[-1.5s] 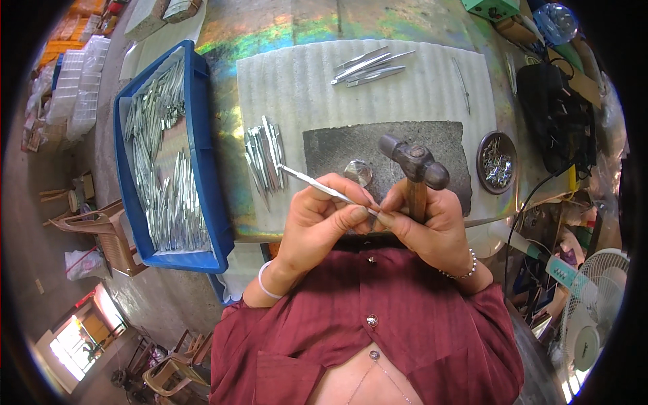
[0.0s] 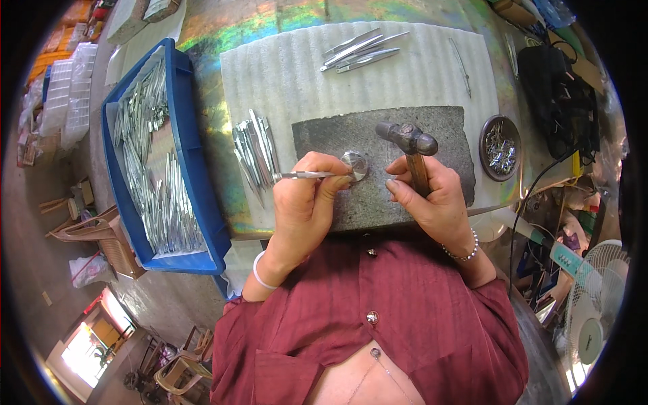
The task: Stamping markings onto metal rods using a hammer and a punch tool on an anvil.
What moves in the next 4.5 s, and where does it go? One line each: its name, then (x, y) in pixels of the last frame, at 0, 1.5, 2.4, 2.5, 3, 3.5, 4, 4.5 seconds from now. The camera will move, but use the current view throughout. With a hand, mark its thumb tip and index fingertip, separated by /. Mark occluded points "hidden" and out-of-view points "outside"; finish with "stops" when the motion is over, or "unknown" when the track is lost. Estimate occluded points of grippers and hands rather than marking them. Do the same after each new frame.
ball-peen hammer with wooden handle: (411, 148) (415, 240) (496, 197) (432, 155) (390, 140) stops
slim silver metal rod: (314, 175) (369, 186) (296, 179) (239, 162) (284, 142) (313, 169) (378, 183) (374, 201)
tapered silver metal rod: (462, 67) (462, 67) (462, 67) (462, 67) (462, 67) (473, 55) (395, 202) (390, 189)
left hand: (343, 177)/(344, 171) (354, 186)/(359, 179) (350, 199)/(349, 189) (277, 169)/(301, 168) (321, 163)/(310, 115) (322, 175)/(334, 149) (376, 202)/(380, 182) (381, 213)/(384, 195)
right hand: (393, 185)/(394, 169) (437, 269)/(438, 223) (493, 236)/(497, 188) (462, 193)/(452, 150) (467, 119)/(469, 93) (476, 62)/(478, 51) (404, 193)/(401, 185) (385, 200)/(394, 183)

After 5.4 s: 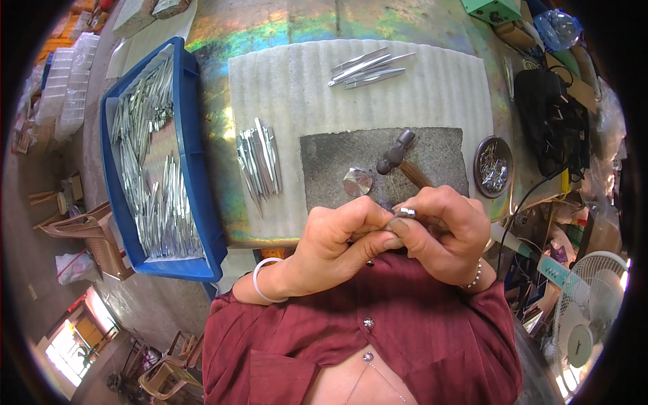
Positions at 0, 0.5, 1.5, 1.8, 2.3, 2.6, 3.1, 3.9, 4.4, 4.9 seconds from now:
slim silver metal rod: (387, 223) (384, 235) (395, 243) (395, 239) (376, 206) (331, 179) (385, 216) (362, 233) (353, 213) (348, 208)
tapered silver metal rod: (402, 215) (390, 234) (401, 242) (401, 238) (468, 152) (469, 102) (463, 96) stops
left hand: (392, 238)/(390, 227) (396, 224)/(388, 214) (411, 226)/(400, 219) (410, 220)/(401, 215) (378, 202)/(376, 192) (312, 173)/(313, 159) (358, 221)/(349, 216) (364, 239)/(360, 237) (356, 221)/(359, 214) (348, 216)/(348, 213)
right hand: (395, 226)/(406, 212) (401, 179)/(409, 191) (412, 178)/(417, 192) (411, 174)/(415, 188) (478, 103)/(476, 117) (465, 73)/(466, 67) (392, 219)/(389, 204) (360, 206)/(358, 207) (348, 189)/(341, 184) (343, 180)/(347, 178)

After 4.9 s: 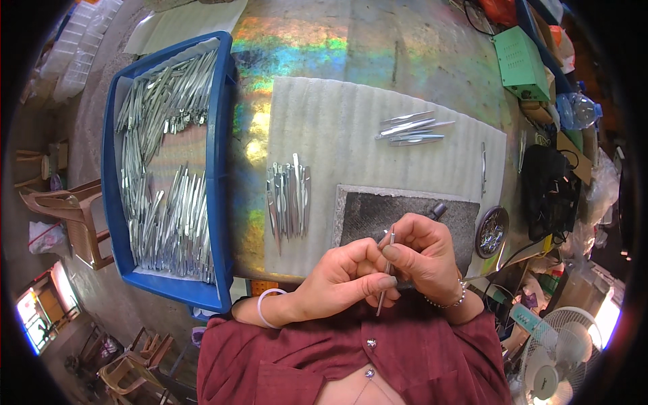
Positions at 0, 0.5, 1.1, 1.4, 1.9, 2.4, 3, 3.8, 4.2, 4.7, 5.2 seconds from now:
ball-peen hammer with wooden handle: (436, 213) (436, 213) (436, 213) (436, 213) (436, 213) (436, 213) (436, 213) (436, 213) (436, 213) (436, 213) (487, 227)
slim silver metal rod: (387, 271) (389, 285) (405, 281) (402, 282) (394, 287) (386, 288) (374, 277) (283, 191) hidden hidden hidden
slim silver metal rod: (408, 117) (408, 117) (408, 117) (408, 117) (408, 117) (408, 117) (408, 117) (408, 117) (408, 117) (399, 102) (370, 225)
left hand: (386, 279)/(383, 274) (395, 298)/(377, 288) (404, 293)/(392, 287) (400, 289)/(394, 286) (392, 290)/(386, 289) (386, 295)/(383, 290) (361, 287)/(363, 276) (295, 188)/(284, 175) (365, 148)/(361, 131) (385, 109)/(376, 104) (346, 229)/(350, 223)
right hand: (389, 248)/(390, 244) (401, 267)/(393, 261) (411, 266)/(410, 263) (406, 265)/(410, 262) (397, 270)/(402, 266) (390, 268)/(394, 266) (387, 266)/(387, 261) (386, 289)/(386, 276) (422, 275)/(427, 262) (442, 255)/(455, 228) (482, 243)/(488, 232)

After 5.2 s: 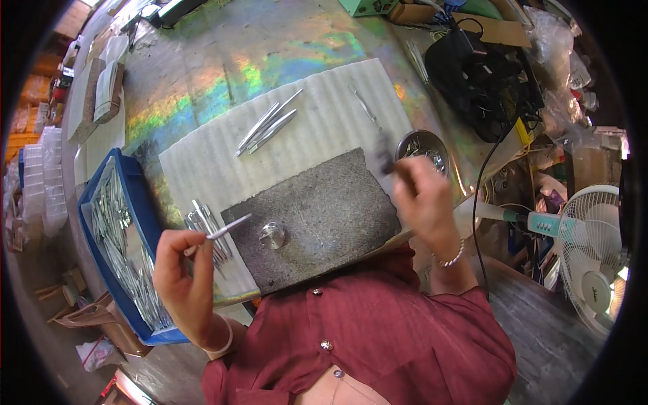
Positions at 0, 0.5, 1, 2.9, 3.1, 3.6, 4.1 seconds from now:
ball-peen hammer with wooden handle: (390, 164) (422, 133) (434, 136) (319, 211) (305, 223) (309, 228) (310, 208)
slim silver metal rod: (221, 232) (237, 250) (233, 250) (255, 242) (256, 245) (258, 243) (229, 250)
left hand: (208, 242)/(201, 238) (238, 254)/(235, 250) (249, 245)/(248, 239) (259, 253)/(269, 245) (257, 254)/(269, 244) (256, 247)/(268, 244) (229, 253)/(236, 247)
right hand: (400, 183)/(401, 168) (423, 151)/(428, 148) (429, 157)/(432, 154) (299, 251)/(306, 246) (289, 259)/(297, 252) (290, 249)/(294, 241) (304, 247)/(302, 215)

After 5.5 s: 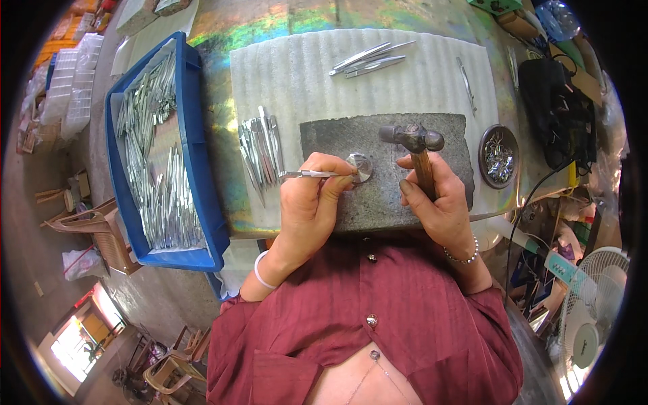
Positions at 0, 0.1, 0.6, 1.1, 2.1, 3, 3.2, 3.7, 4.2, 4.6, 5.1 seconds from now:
ball-peen hammer with wooden handle: (416, 150) (415, 149) (415, 149) (415, 150) (390, 218) hidden (368, 251) (403, 152) (392, 145) stops
slim silver metal rod: (316, 174) (315, 175) (318, 172) (359, 201) (373, 188) (376, 188) (368, 189) (287, 156) (312, 167) (323, 172) (368, 178)
tapered silver metal rod: (467, 84) (467, 84) (467, 84) (467, 84) (467, 84) (467, 84) (467, 84) (467, 84) (467, 84) (490, 88) (386, 195)
left hand: (344, 176)/(348, 172) (345, 177)/(349, 171) (346, 174)/(349, 170) (349, 189)/(363, 173) (360, 188)/(365, 178) (353, 185)/(366, 180) (350, 184)/(363, 179) (302, 157)/(325, 169) (331, 178)/(326, 142) (334, 183)/(339, 154) (364, 195)/(368, 175)
right hand: (404, 185)/(404, 162) (403, 185)/(403, 162) (402, 187)/(403, 164) (398, 188)/(399, 164) (445, 236)/(448, 196) (493, 361)/(500, 323) (443, 267)/(431, 223) (434, 184)/(429, 148) (471, 78)/(475, 64) (491, 73)/(486, 67) (384, 190)/(379, 176)

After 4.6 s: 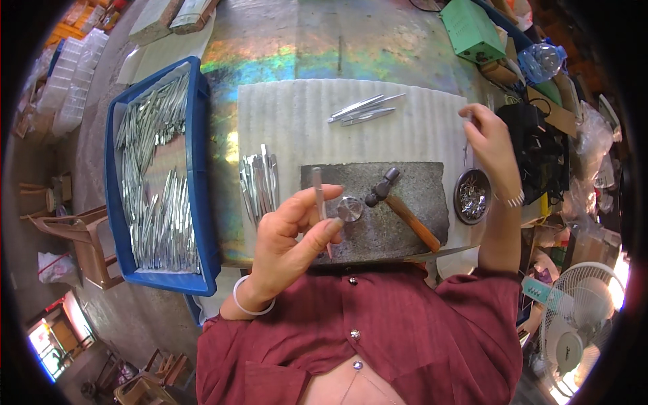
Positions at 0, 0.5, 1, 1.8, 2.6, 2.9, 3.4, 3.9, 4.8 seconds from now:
slim silver metal rod: (322, 211) (360, 217) (362, 238) (365, 252) (377, 265) (379, 263) (374, 205) (344, 212) (347, 256)
tapered silver metal rod: (468, 137) (374, 232) (380, 231) (370, 252) (381, 265) (383, 263) (451, 185) (441, 123) (441, 123)
left hand: (332, 220)/(336, 196) (356, 231)/(360, 214) (362, 247)/(363, 234) (379, 231)/(371, 236) (400, 244)/(384, 252) (399, 239)/(386, 248) (376, 217)/(375, 215) (324, 203)/(324, 197) (350, 265)/(356, 256)
right hand: (469, 124)/(466, 118) (374, 227)/(370, 216) (368, 241)/(374, 224) (375, 195)/(385, 210) (398, 210)/(404, 226) (399, 208)/(404, 222) (467, 144)/(461, 157) (430, 158)/(428, 137) (346, 236)/(344, 236)

